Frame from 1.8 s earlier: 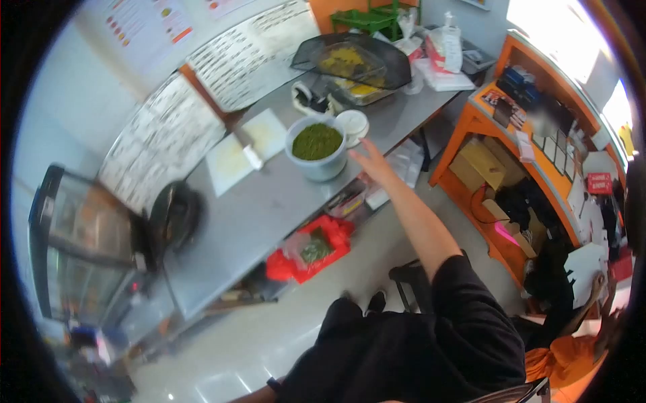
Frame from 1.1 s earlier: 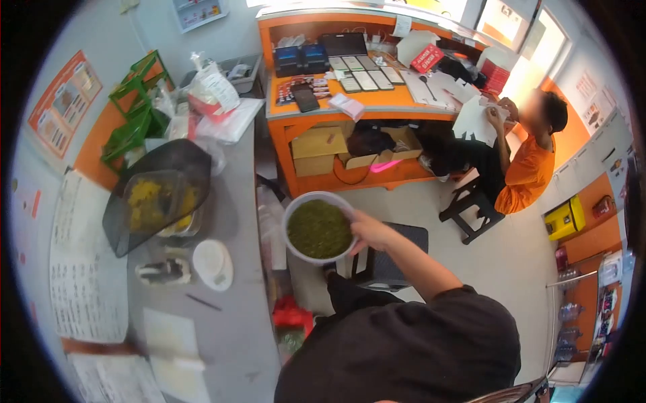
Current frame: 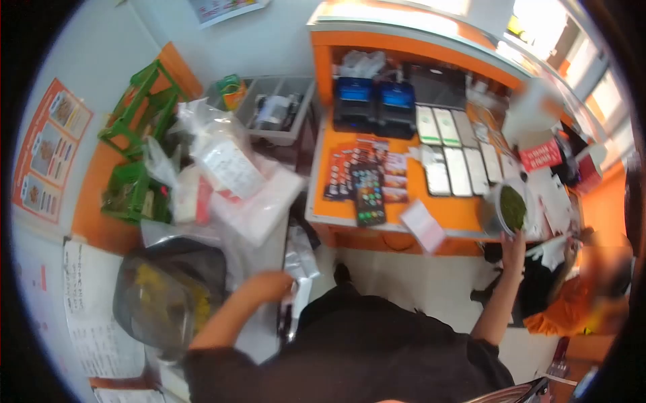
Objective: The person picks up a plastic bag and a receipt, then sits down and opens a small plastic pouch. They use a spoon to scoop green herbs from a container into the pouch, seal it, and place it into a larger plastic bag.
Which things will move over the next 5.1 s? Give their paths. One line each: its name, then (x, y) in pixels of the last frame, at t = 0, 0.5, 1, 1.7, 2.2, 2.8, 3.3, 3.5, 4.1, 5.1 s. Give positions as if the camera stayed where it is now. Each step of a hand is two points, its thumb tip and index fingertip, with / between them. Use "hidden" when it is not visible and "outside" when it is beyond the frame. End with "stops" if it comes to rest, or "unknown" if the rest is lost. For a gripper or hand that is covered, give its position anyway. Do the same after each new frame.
takeaway bag with receipt: (224, 156) (224, 156) (218, 150) (222, 154) (178, 141) (167, 134) (177, 136) (189, 134) (200, 137) (196, 145)
large clear plastic bag: (197, 237) (197, 237) (197, 237) (197, 237) (197, 237) (197, 237) (218, 219) (215, 212) (248, 152) (209, 167)
left hand: (289, 294)/(291, 288) (262, 148)/(259, 140) (209, 147)/(204, 138) (187, 125)/(199, 129) (114, 105)/(132, 108) (100, 107)/(104, 111) (127, 95)/(130, 107) (147, 98)/(148, 108) (179, 124)/(181, 121) (98, 237)/(93, 245)
right hand: (509, 231)/(512, 225) (533, 236)/(530, 236) unknown

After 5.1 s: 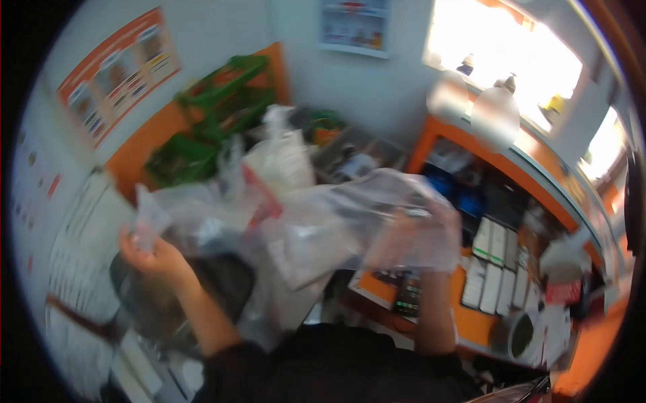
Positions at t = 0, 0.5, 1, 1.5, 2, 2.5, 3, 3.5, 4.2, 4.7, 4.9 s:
large clear plastic bag: (303, 222) (369, 252) (455, 363) (419, 376) hidden hidden hidden (456, 362) (472, 383) (473, 373) (476, 370)
left hand: (142, 223)/(132, 226) (279, 235)/(266, 209) (455, 338)/(465, 323) (485, 381)/(481, 381) (452, 375)/(453, 372) (441, 370)/(440, 365) (443, 371)/(447, 366) (445, 381)/(450, 377) (461, 389)/(465, 379) (462, 393)/(473, 388) (453, 380)/(464, 374)
right hand: (445, 213)/(427, 209) (448, 250)/(442, 244) (491, 369)/(484, 362) (410, 389)/(409, 389) (444, 389)/(439, 391) (429, 369)/(426, 370) (442, 371)/(438, 371) (455, 367)/(449, 364) (475, 398)/(477, 389) (483, 380)/(480, 377) (485, 381)/(483, 379)

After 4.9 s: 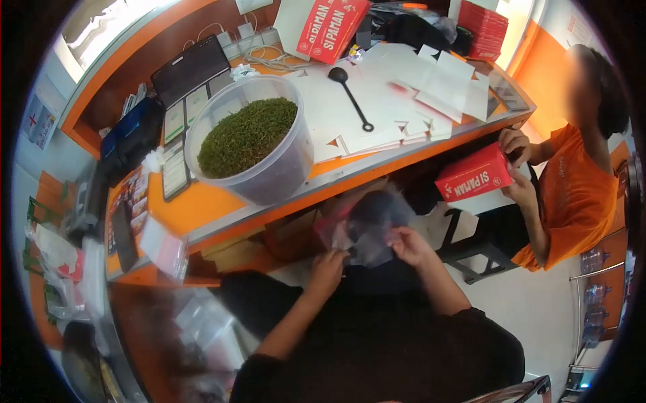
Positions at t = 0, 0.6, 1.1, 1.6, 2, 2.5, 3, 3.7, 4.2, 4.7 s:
large clear plastic bag: (363, 230) (384, 236) (339, 247) (338, 238) (316, 269) (316, 247) (310, 256) (327, 261) (326, 264) (333, 252)
left hand: (342, 270)/(345, 251) (345, 245)/(343, 237) (332, 266)/(331, 257) (323, 263)/(320, 259) (324, 263)/(321, 260) (271, 258)/(269, 255) (320, 271)/(320, 267) (316, 273)/(309, 262) (333, 301)/(332, 258) (338, 294)/(340, 282)
right hand: (396, 231)/(388, 230) (399, 228)/(387, 225) (336, 268)/(338, 249) (349, 249)/(339, 243) (336, 268)/(332, 264) (368, 226)/(365, 231) (314, 260)/(310, 264) (369, 230)/(365, 234) (372, 207)/(369, 216) (389, 196)/(382, 188)

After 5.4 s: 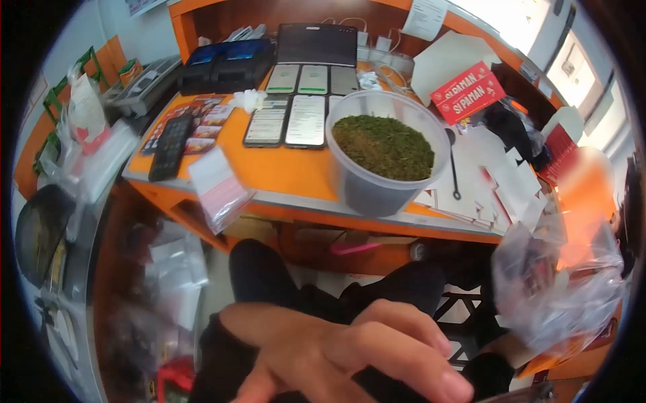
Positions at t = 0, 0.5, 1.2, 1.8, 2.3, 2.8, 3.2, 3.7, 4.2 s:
large clear plastic bag: (555, 287) (538, 151) (530, 152) (530, 152) (530, 152) (530, 152) (546, 159) (521, 168) (455, 112)
black long-handled spoon: (453, 163) (453, 163) (453, 163) (453, 165) (468, 184) (524, 131) (605, 267) (589, 301) (535, 178)
labelled pack of zip pouches: (219, 188) (219, 188) (226, 184) (224, 186) (224, 182) (225, 183) (228, 181) (222, 173) (222, 173)
left hand: outside (210, 253)/(202, 207) (246, 228)/(242, 189) (259, 235)/(266, 209) (241, 232)/(248, 210) (239, 236)/(243, 218) (244, 228)/(253, 209) (487, 106)/(505, 95) (473, 178)/(504, 172)
right hand: (589, 274)/(588, 265) (572, 170)/(578, 154) unknown

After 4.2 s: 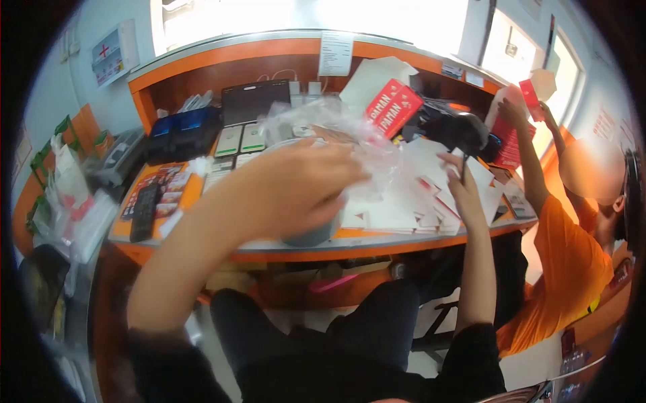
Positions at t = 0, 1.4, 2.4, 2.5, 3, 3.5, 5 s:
large clear plastic bag: (338, 141) (364, 183) stops
black long-handled spoon: (463, 169) (412, 199) stops
labelled pack of zip pouches: (172, 224) (286, 311) (319, 308) (320, 310) (316, 303) (314, 301) (311, 313)
left hand: (332, 195)/(366, 179) (286, 293)/(287, 288) (315, 304)/(316, 312) (317, 306)/(317, 314) (331, 323)/(313, 285) (331, 318)/(319, 287) (311, 310)/(309, 307)
right hand: (447, 175)/(442, 156) (312, 316)/(313, 307) (322, 308)/(322, 318) (323, 308)/(322, 319) (325, 308)/(331, 309) (331, 308)/(331, 295) (333, 321)/(319, 303)

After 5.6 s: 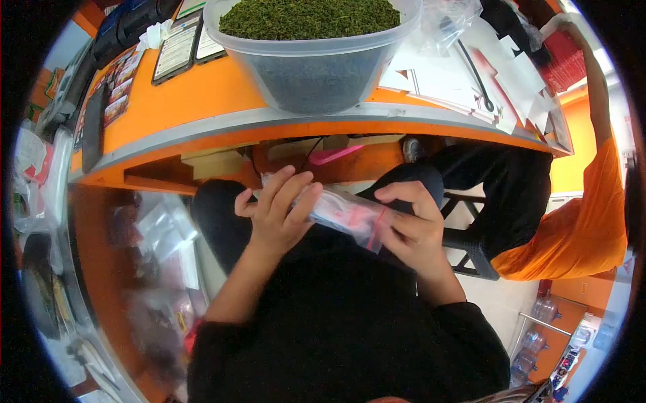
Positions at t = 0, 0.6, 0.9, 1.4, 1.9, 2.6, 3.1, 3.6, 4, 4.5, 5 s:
labelled pack of zip pouches: (333, 210) (336, 202) (341, 199) (313, 189) (107, 98) (114, 106) stops
stack of small clear zip pouches: hidden hidden hidden (413, 181) (320, 186) (188, 104) (199, 90) stops
single small clear zip pouch: hidden hidden hidden hidden hidden hidden (185, 129) (244, 233) (295, 188) (322, 177) (333, 199)
left hand: (312, 195)/(318, 187) (317, 197)/(320, 175) (326, 202)/(325, 168) (288, 203)/(269, 161) (110, 112)/(71, 109) (167, 142)/(144, 122) (178, 138)/(178, 120) (239, 208)/(236, 190) (261, 198)/(243, 194) (307, 205)/(303, 205) (351, 218)/(334, 180)
right hand: (379, 222)/(382, 215) (370, 219)/(373, 198) (387, 207)/(391, 189) (428, 183)/(433, 169) (337, 192)/(330, 170) (196, 139)/(182, 116) (226, 167)/(199, 148) (275, 217)/(266, 195) (313, 224)/(325, 219) (317, 215)/(327, 210) (345, 204)/(354, 203)

